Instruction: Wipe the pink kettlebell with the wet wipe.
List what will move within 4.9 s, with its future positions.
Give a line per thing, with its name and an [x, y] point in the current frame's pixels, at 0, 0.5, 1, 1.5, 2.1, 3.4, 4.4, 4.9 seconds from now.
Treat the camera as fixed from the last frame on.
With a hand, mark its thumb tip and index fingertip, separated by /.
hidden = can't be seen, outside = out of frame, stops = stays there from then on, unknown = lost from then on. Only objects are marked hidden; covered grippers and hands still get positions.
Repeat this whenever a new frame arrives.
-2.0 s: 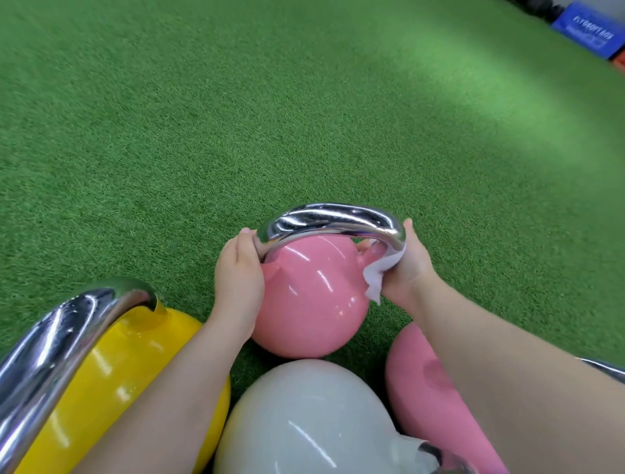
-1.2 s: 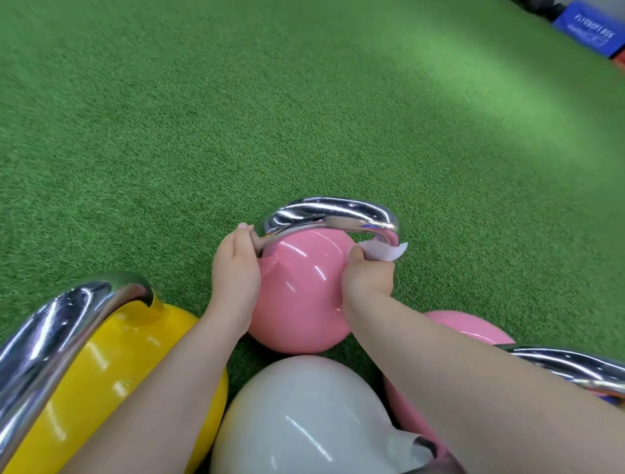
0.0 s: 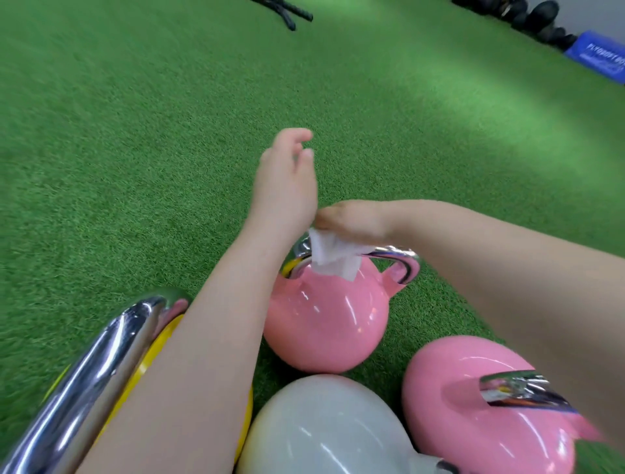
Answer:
white wet wipe: [335, 254] [408, 254] [316, 250] [295, 276] [303, 268] [409, 266] [399, 275] [401, 275]
left hand: [300, 146]/[308, 131] [421, 218]/[379, 243] [318, 209]/[314, 239] [268, 261]/[279, 253] [300, 265]/[288, 263] [411, 281]/[448, 202] [280, 254]/[301, 237] [279, 253]/[304, 237]
right hand: [308, 218]/[319, 244] [385, 321]/[365, 303] [360, 312]/[339, 270] [357, 315]/[340, 269] [352, 315]/[340, 267] [456, 277]/[446, 248] [375, 271]/[381, 276] [375, 270]/[383, 269]

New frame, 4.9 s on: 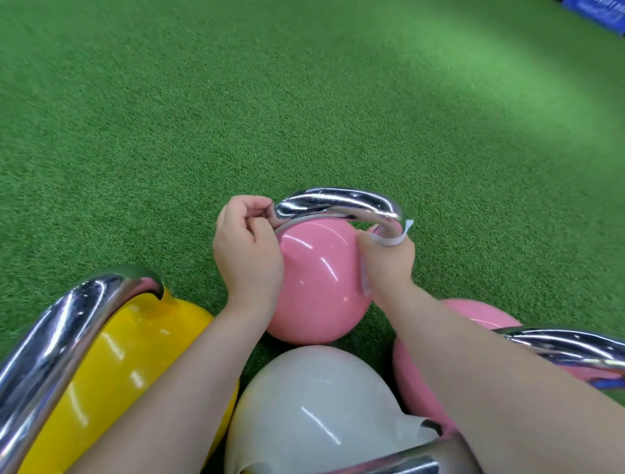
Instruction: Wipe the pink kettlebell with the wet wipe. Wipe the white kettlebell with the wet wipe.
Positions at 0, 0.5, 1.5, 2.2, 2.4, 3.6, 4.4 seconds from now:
white wet wipe: [386, 240] [378, 255] [476, 451] [402, 443] [437, 413] [480, 395] [480, 467]
left hand: [251, 224]/[275, 204] [253, 227]/[271, 207] [384, 336]/[406, 345] [429, 369]/[450, 387] [441, 374]/[464, 401] [454, 359]/[467, 371] [439, 345]/[454, 360]
right hand: [359, 238]/[367, 235] [355, 237]/[368, 253] [455, 420]/[397, 411] [412, 408]/[425, 459] [427, 392]/[426, 430] outside/[556, 454] outside

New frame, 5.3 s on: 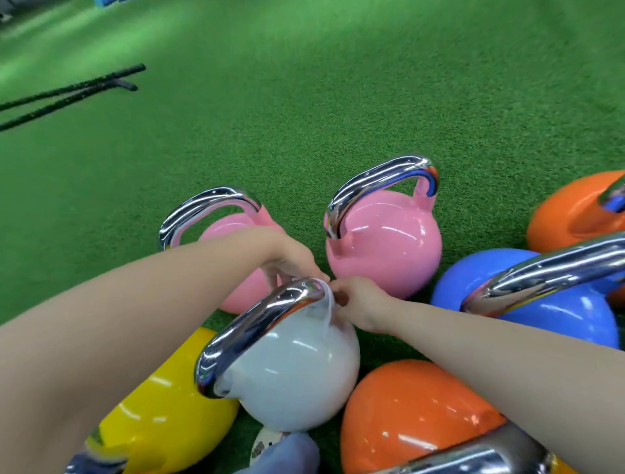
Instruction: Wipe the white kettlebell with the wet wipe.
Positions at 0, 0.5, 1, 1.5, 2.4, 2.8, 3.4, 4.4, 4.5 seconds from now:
white wet wipe: [328, 301] [329, 294] [320, 280] [270, 304] [329, 307] [275, 331] [284, 315] [237, 358] [236, 347]
left hand: [331, 283]/[316, 301] [313, 268]/[311, 280] [296, 263]/[302, 274] [278, 241]/[288, 252] [337, 293]/[331, 306] [287, 289]/[291, 328] [299, 281]/[286, 313] [217, 336]/[235, 340] [216, 317]/[230, 349]
right hand: [324, 315]/[321, 314] [305, 303]/[320, 293] [306, 318]/[301, 301] [273, 349]/[273, 329] [350, 330]/[325, 304] [336, 302]/[295, 298] [338, 363]/[303, 341] [332, 364]/[293, 344] [331, 363]/[293, 343]

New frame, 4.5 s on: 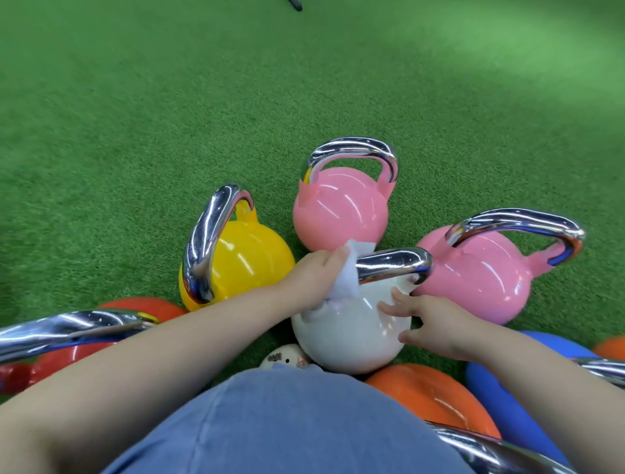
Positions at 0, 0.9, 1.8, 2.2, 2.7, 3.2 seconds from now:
white wet wipe: [346, 272] [310, 303] [306, 310] [310, 318] [308, 312] [313, 300]
left hand: [343, 240]/[341, 270] [327, 299]/[317, 288] [327, 305]/[314, 300] [322, 371]/[310, 297] [316, 325]/[317, 292] [332, 309]/[332, 286]
right hand: [398, 334]/[370, 300] [397, 340]/[367, 296] [309, 345]/[307, 311] [311, 320]/[315, 295] [302, 328]/[320, 291] [315, 322]/[316, 283]

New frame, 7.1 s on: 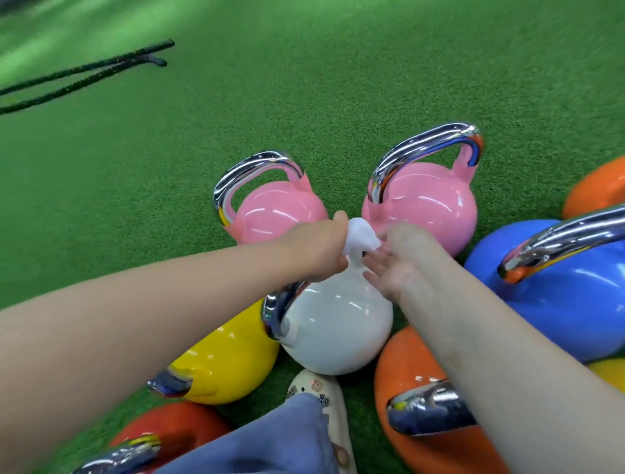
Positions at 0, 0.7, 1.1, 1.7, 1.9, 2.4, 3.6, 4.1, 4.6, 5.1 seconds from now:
white wet wipe: [359, 237] [317, 264] [294, 291] [358, 240] [308, 275] [355, 239] [361, 250] [362, 252] [358, 259] [363, 253]
left hand: [339, 250]/[337, 228] [271, 227]/[285, 237] [266, 230]/[282, 240] [271, 233]/[279, 242] [274, 232]/[280, 240] stops
right hand: [370, 233]/[358, 235] [330, 271]/[313, 251] [296, 270]/[287, 262] [340, 247]/[346, 242] [319, 269]/[309, 260] [339, 248]/[344, 245] [329, 258]/[331, 252] [326, 266]/[334, 250] [360, 266]/[352, 256] [350, 257]/[358, 254]

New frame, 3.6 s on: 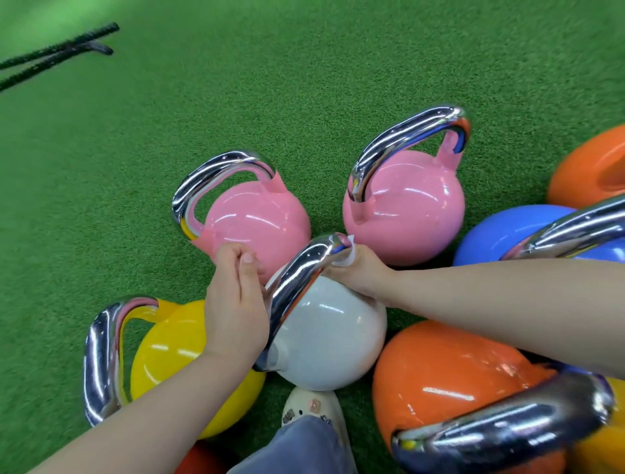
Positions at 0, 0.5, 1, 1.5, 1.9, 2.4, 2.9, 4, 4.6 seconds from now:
white wet wipe: [346, 255] [347, 257] [343, 264] [348, 257] [348, 259] [347, 248] [307, 267] [300, 257] [308, 276]
left hand: [245, 253]/[258, 263] [244, 257]/[255, 266] [245, 257]/[256, 263] [247, 254]/[256, 259] [248, 254]/[256, 260] [246, 255]/[255, 260] [242, 254]/[250, 258] [240, 249]/[260, 226] [244, 262]/[244, 234]
right hand: [312, 267]/[313, 260] [309, 278]/[316, 257] [346, 272]/[337, 260] [334, 263]/[343, 258] [344, 279]/[333, 265] [334, 272]/[326, 260] [309, 264]/[288, 255] [334, 274]/[339, 277] [349, 290]/[347, 292]

